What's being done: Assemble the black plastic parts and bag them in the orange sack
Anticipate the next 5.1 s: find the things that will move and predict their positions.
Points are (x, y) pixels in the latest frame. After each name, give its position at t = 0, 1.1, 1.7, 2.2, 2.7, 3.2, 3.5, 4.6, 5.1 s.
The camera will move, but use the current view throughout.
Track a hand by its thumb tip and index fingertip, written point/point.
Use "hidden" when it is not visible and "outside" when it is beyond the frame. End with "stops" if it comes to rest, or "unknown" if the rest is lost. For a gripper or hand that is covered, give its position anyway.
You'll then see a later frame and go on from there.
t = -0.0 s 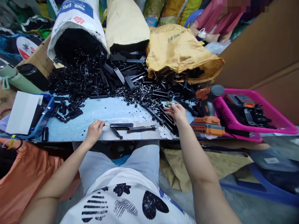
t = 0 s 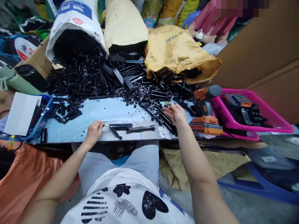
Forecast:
left hand: (103, 123)/(105, 125) (104, 127)/(105, 127) (104, 126)/(104, 127) (100, 124)/(103, 126) (111, 125)/(110, 127) (112, 126)/(114, 124) (115, 129)/(111, 130) (118, 135)/(115, 137) (119, 136)/(117, 138)

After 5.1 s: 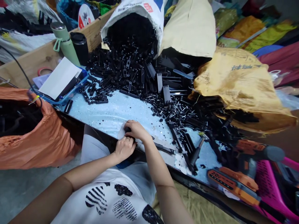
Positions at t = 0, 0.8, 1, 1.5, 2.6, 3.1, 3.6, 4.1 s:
black plastic hinged assembly: (140, 137) (135, 134) (135, 132) (143, 137) (149, 184) hidden hidden hidden
black forked plastic slat: (167, 94) (167, 94) (167, 94) (167, 94) (167, 94) (170, 91) (145, 122) (147, 128)
short black plastic link: hidden hidden hidden hidden hidden hidden (99, 97) (125, 119)
left hand: (135, 143)/(131, 143) (135, 141)/(131, 141) (134, 139)/(131, 140) (139, 139)/(137, 135) (142, 180)/(151, 157) (119, 99)/(118, 94) (103, 103)/(104, 100) (125, 121)/(127, 117)
right hand: (125, 133)/(124, 130) (133, 131)/(130, 127) (134, 134)/(132, 125) (146, 143)/(151, 131) (156, 153)/(145, 141) (165, 98)/(170, 94) (148, 126)/(149, 121) (153, 129)/(141, 126)

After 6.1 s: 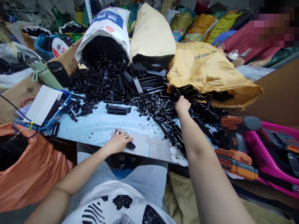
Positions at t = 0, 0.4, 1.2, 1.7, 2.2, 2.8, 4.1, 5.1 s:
black forked plastic slat: (128, 143) (122, 139) (126, 143) (129, 145) (131, 147) (137, 146) (125, 142) (127, 141)
short black plastic link: (118, 132) (110, 137) (110, 137) (110, 138) (110, 139) (122, 148) stops
long black plastic arm: hidden (168, 110) (137, 149) (137, 148) (137, 148) (147, 146) (141, 148) (147, 144)
left hand: (125, 142)/(133, 139) (132, 136)/(132, 126) (131, 150)/(131, 135) (133, 153)/(130, 139) (133, 152)/(130, 141) (137, 134)/(138, 129) (120, 136)/(117, 137) (124, 139)/(121, 131)
right hand: (177, 96)/(177, 99) (164, 113)/(167, 111) (138, 152)/(141, 149) (138, 151)/(142, 149) (141, 149)/(143, 149) (144, 148)/(147, 145) (142, 139)/(140, 141) (141, 146)/(138, 138)

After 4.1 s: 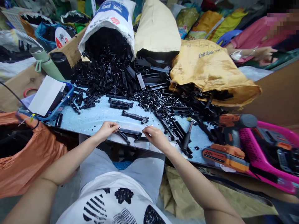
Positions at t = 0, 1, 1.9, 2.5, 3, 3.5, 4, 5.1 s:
black forked plastic slat: (130, 132) (131, 132) (133, 131) (131, 130) (132, 131) (135, 131) (135, 131) (136, 189)
short black plastic link: (124, 138) (125, 138) (120, 131) (119, 130) (120, 130) hidden hidden hidden
long black plastic arm: (143, 139) (149, 137) (149, 134) (149, 134) (149, 134) (146, 135) (145, 136) (150, 212)
small hammer with black handle: (189, 134) (189, 134) (189, 134) (174, 129) (194, 132) (192, 139) stops
left hand: (123, 128)/(120, 129) (126, 131)/(124, 124) (137, 139)/(136, 129) (135, 141)/(135, 130) (133, 138)/(134, 129) (134, 144)/(133, 126) (134, 138)/(131, 128) (125, 199)/(137, 168)
right hand: (144, 132)/(142, 133) (143, 138)/(140, 131) (164, 128)/(167, 121) (175, 134)/(174, 141) (188, 136)/(191, 142) (143, 138)/(150, 133) (143, 138)/(150, 136) (130, 164)/(123, 147)

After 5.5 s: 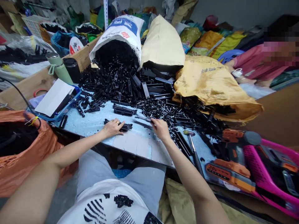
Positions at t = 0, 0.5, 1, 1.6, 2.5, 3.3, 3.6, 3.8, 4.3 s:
black forked plastic slat: (146, 90) (144, 87) (139, 114) (140, 136) (140, 141) (131, 137) (132, 137) (137, 139) (134, 143)
short black plastic link: hidden hidden (95, 103) (130, 128) (131, 131) (120, 136) stops
long black plastic arm: hidden hidden hidden hidden hidden (152, 123) (146, 130) (151, 144) (145, 152)
bunch of black plastic bars: (122, 126) (127, 113) stops
left hand: (125, 134)/(125, 121) (135, 115)/(133, 104) (101, 103)/(98, 102) (131, 129)/(133, 124) (130, 133)/(132, 127) (143, 131)/(140, 121) (139, 125)/(140, 126) (140, 135)/(141, 132) (141, 158)/(140, 141)
right hand: (153, 121)/(152, 118) (145, 92)/(149, 89) (142, 120)/(142, 111) (139, 129)/(138, 122) (139, 133)/(137, 124) (162, 117)/(174, 107) (150, 133)/(153, 126) (151, 146)/(151, 143) (147, 154)/(149, 151)

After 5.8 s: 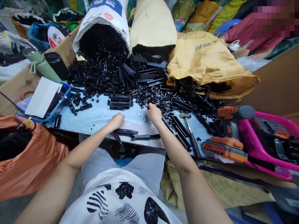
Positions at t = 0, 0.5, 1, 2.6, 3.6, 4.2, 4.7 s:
black forked plastic slat: (127, 132) (126, 132) (128, 133) (127, 181) (84, 184) hidden hidden
short black plastic link: (118, 139) (117, 138) (119, 139) (88, 183) (51, 180) hidden hidden
long black plastic arm: (146, 137) (146, 137) (148, 136) (143, 177) hidden hidden hidden
flat black plastic piece: hidden hidden hidden hidden (169, 159) (139, 134) (130, 136)
left hand: (123, 120)/(123, 120) (114, 125)/(114, 124) (122, 129)/(122, 129) (122, 192)/(132, 172) (135, 157)/(133, 146) (137, 135)/(139, 133) unknown
right hand: (149, 110)/(147, 108) (140, 130)/(139, 129) (139, 129)/(138, 128) (150, 195)/(145, 173) (172, 167)/(157, 168) (138, 128)/(134, 127) (136, 141)/(132, 131)

